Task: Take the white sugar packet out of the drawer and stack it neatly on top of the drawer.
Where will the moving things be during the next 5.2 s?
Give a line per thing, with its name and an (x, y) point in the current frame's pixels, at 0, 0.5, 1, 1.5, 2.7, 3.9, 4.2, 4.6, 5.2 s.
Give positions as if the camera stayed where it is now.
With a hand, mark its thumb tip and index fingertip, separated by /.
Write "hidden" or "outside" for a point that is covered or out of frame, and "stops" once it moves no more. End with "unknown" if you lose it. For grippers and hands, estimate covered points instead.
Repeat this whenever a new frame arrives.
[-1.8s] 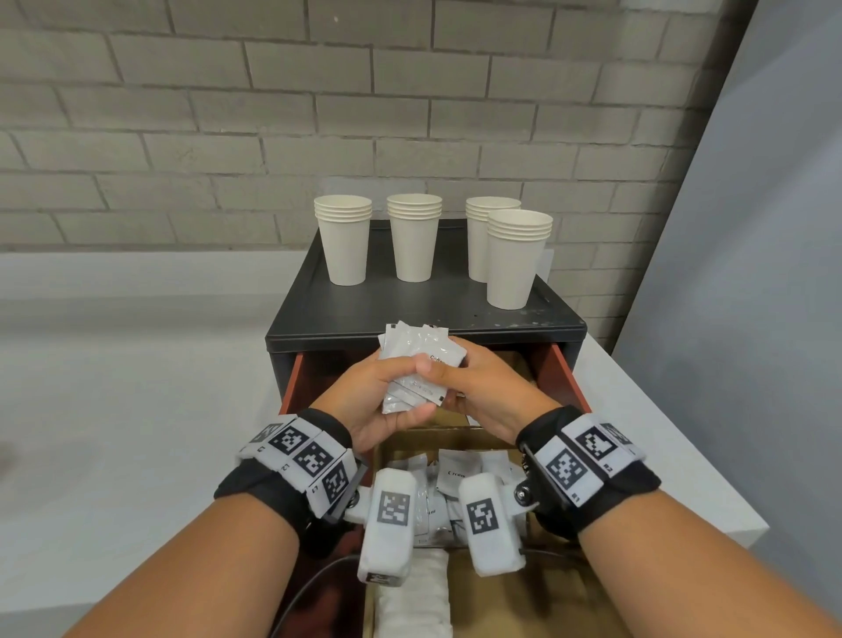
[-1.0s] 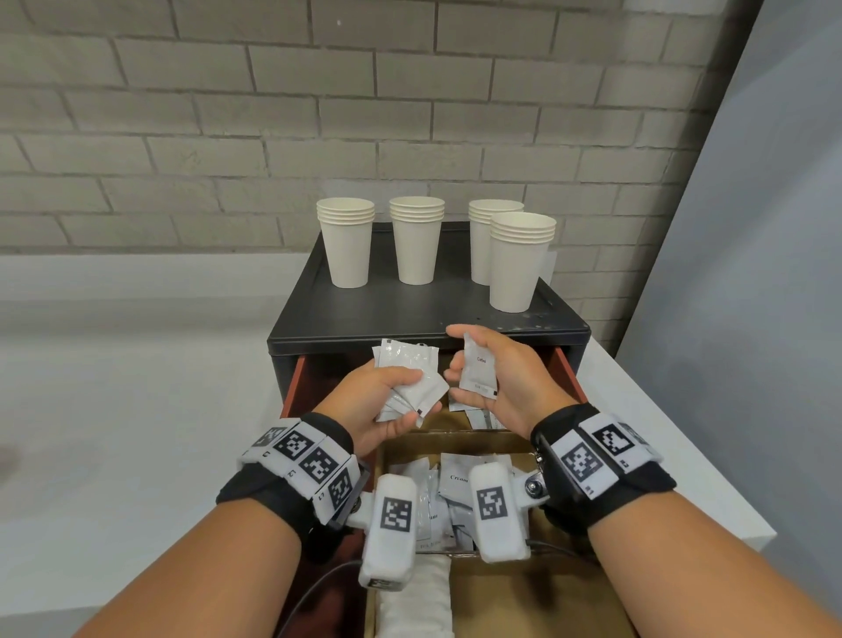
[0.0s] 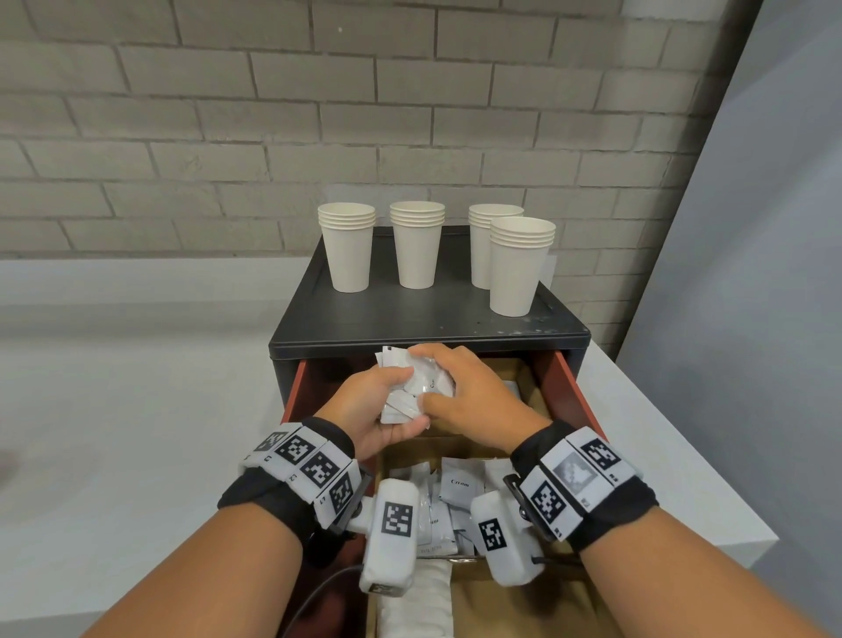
bunch of white packets: (413, 384) (417, 382) (414, 381) (423, 375) (422, 380) (435, 363) (431, 367) (418, 372) (429, 371)
left hand: (412, 372)/(416, 370) (417, 377)/(419, 369) (419, 378)/(413, 360) (419, 366)/(419, 359) (427, 378)/(433, 364) (426, 367)/(427, 344) (428, 363)/(432, 356) (410, 375)/(411, 362) (415, 367)/(416, 356)
right hand: (412, 394)/(406, 343) (425, 389)/(430, 353) (453, 366)/(433, 347) (453, 360)/(451, 364) (419, 373)/(421, 311) (481, 316)/(447, 314) (430, 375)/(422, 352) (437, 373)/(434, 331) (441, 362)/(438, 338)

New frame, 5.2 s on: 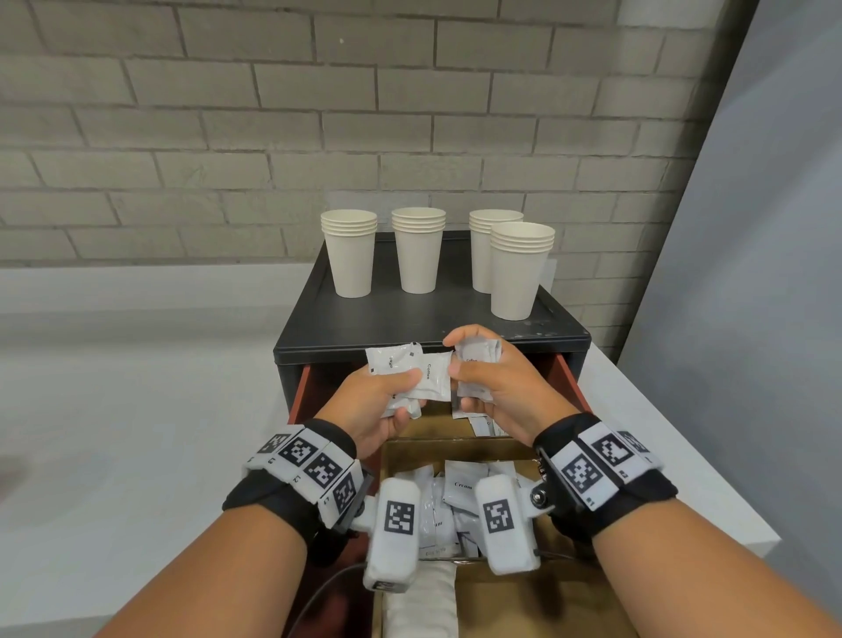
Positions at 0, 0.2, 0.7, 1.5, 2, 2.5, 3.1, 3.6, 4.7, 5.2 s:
bunch of white packets: (432, 375) (431, 370) (426, 375) (429, 380) (418, 376) (433, 386) (431, 386) (430, 381) (437, 381) (461, 372)
left hand: (418, 371)/(419, 360) (418, 366)/(428, 363) (409, 370)/(418, 371) (423, 374)/(431, 367) (411, 365)/(421, 348) (428, 377)/(444, 378) (433, 380)/(439, 372) (418, 376)/(426, 373) (426, 382)/(428, 371) (417, 376)/(420, 370)
right hand: (444, 365)/(441, 342) (450, 378)/(445, 341) (453, 347)/(462, 357) (439, 363)/(439, 334) (420, 384)/(431, 385) (449, 363)/(451, 367) (416, 369)/(428, 359) (452, 387)/(440, 364) (447, 370)/(453, 366) (451, 372)/(460, 331)

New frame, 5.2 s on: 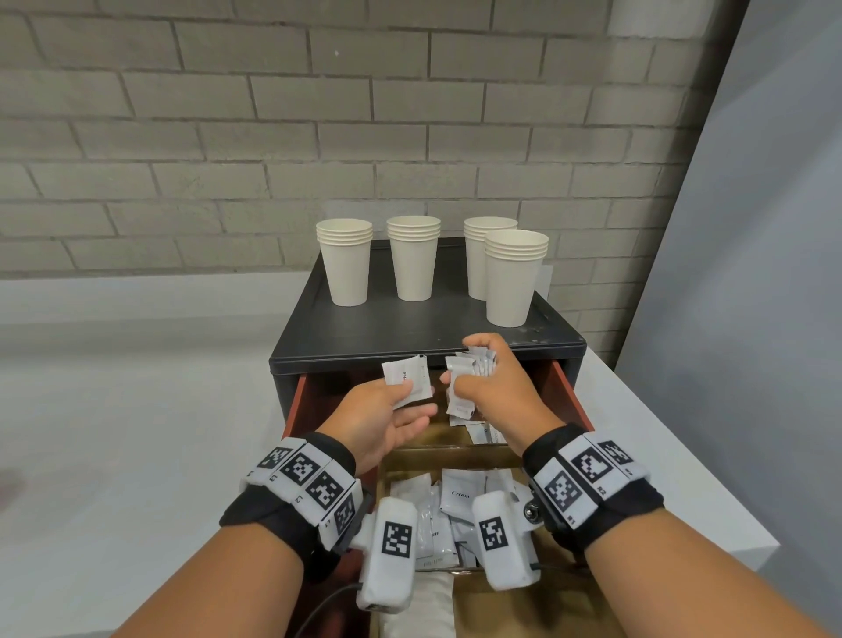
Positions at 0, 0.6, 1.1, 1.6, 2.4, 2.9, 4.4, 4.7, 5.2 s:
bunch of white packets: (457, 380) (441, 386) (420, 406) (397, 417) (375, 408) (380, 400) (383, 403) (396, 409) (396, 409)
left hand: (413, 384)/(417, 378) (407, 396)/(411, 395) (407, 375)/(428, 382) (409, 381)/(416, 391) (379, 379)/(379, 409) (381, 384)/(387, 408) (388, 385)/(384, 411) (389, 384)/(393, 404) (390, 383)/(383, 403)
right hand: (447, 380)/(456, 339) (437, 385)/(438, 358) (418, 412)/(410, 382) (395, 413)/(404, 384) (394, 416)/(420, 409) (406, 423)/(424, 416) (427, 414)/(427, 426) (459, 393)/(468, 399) (472, 451)/(476, 410)

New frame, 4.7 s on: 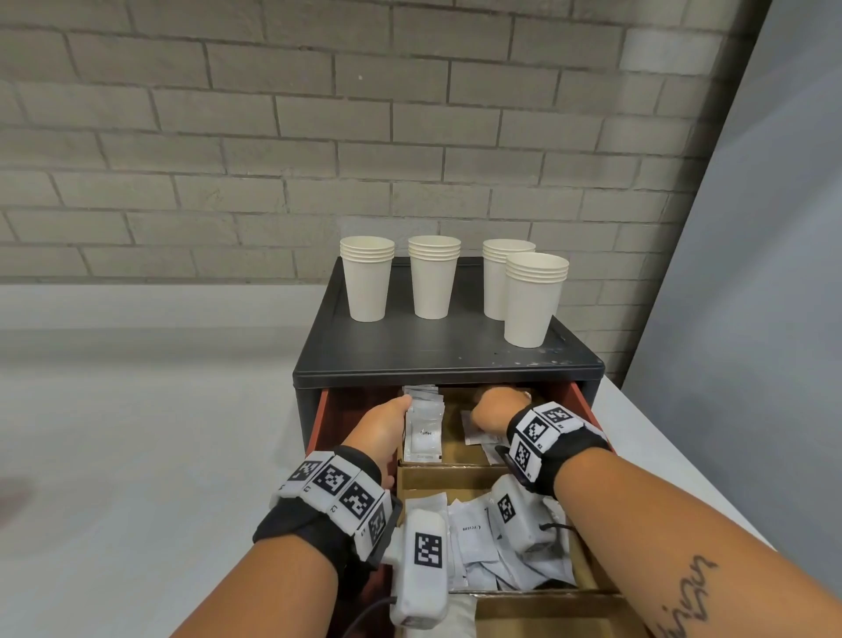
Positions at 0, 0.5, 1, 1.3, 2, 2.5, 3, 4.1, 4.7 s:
bunch of white packets: (514, 421) (516, 421) (517, 421) (513, 438) (472, 431) (477, 424) (473, 427) (477, 441) (483, 405)
left hand: (409, 400)/(410, 421) (409, 400)/(400, 419) (414, 397)/(408, 410) (414, 391)/(421, 396) (408, 396)/(414, 392) (433, 417)/(417, 410) (443, 411)/(441, 412) (455, 418)/(475, 471) (454, 434)/(457, 424)
right hand: (475, 411)/(483, 418) (486, 471)/(489, 429) (513, 432)/(520, 419) (505, 418)/(496, 417) (464, 430)/(454, 416) (466, 416)/(460, 379) (447, 424)/(455, 396) (459, 434)/(462, 408) (469, 388)/(469, 368)

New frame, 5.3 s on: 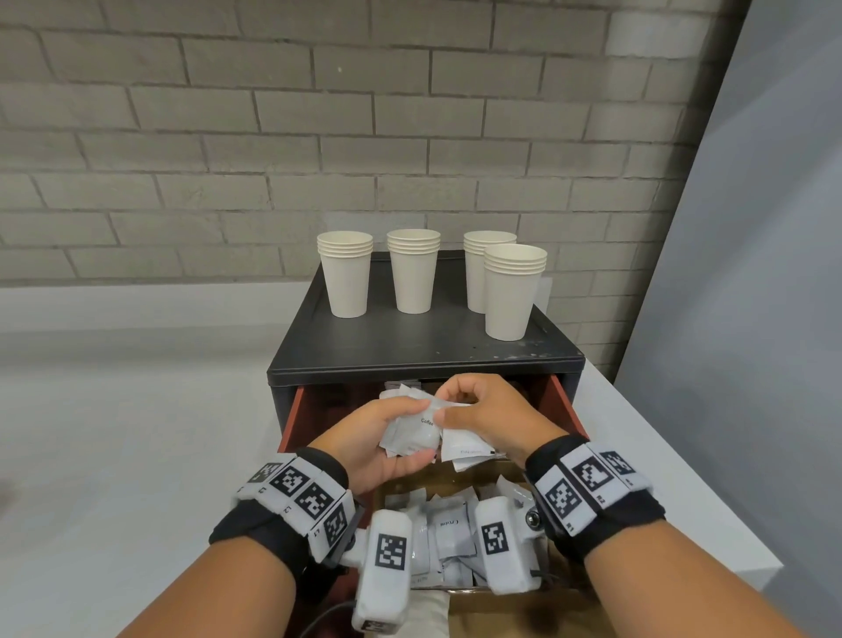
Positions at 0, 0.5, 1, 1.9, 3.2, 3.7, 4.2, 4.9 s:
bunch of white packets: (432, 426) (428, 427) (416, 403) (416, 407) (411, 426) (403, 406) stops
left hand: (431, 404)/(438, 401) (445, 436)/(449, 421) (429, 410)/(427, 398) (429, 392)/(429, 394) (414, 406)/(415, 395) (428, 388)/(413, 365) (409, 381)/(407, 350) (398, 379)/(405, 378)
right hand: (427, 414)/(430, 406) (414, 393)/(414, 394) (425, 403)/(419, 379) (413, 413)/(426, 397) (435, 437)/(437, 445) (421, 409)/(413, 417) (422, 418)/(409, 423) (439, 396)/(427, 374)

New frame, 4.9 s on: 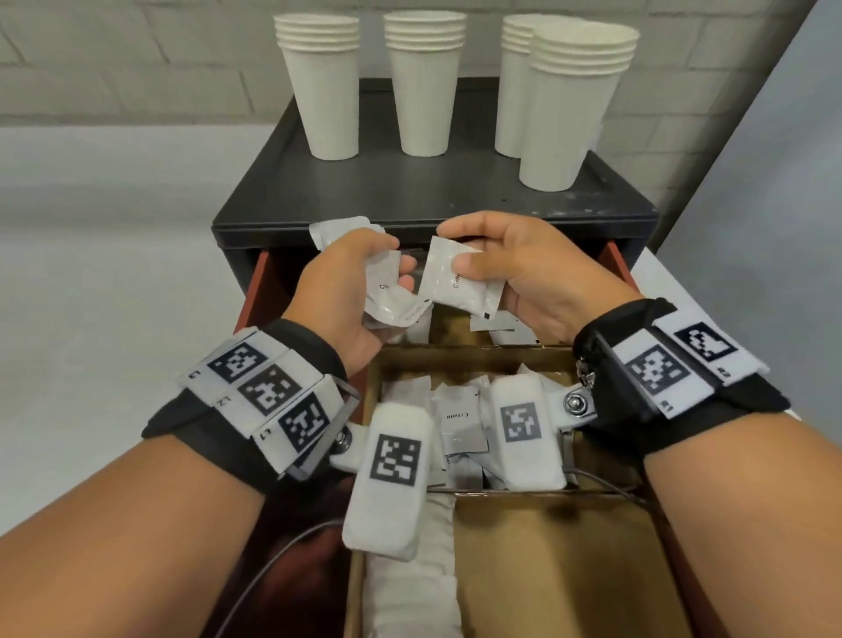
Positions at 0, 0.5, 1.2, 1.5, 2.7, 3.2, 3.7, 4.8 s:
pair of white packets: (505, 329) (505, 329) hidden hidden (490, 312) (488, 309) (483, 303) (503, 265)
left hand: (394, 242)/(405, 241) (388, 216)/(416, 236) (386, 194)/(442, 240) (384, 192)/(432, 242) (447, 257)/(438, 255) (432, 254)/(428, 248) (438, 276)/(423, 273) (431, 280)/(425, 254)
right hand: (451, 266)/(435, 234) (450, 253)/(452, 250) (392, 310)/(380, 291) (427, 300)/(439, 297) (486, 326)/(503, 300) (490, 316)/(501, 309) (476, 302)/(463, 294) (490, 232)/(484, 220)

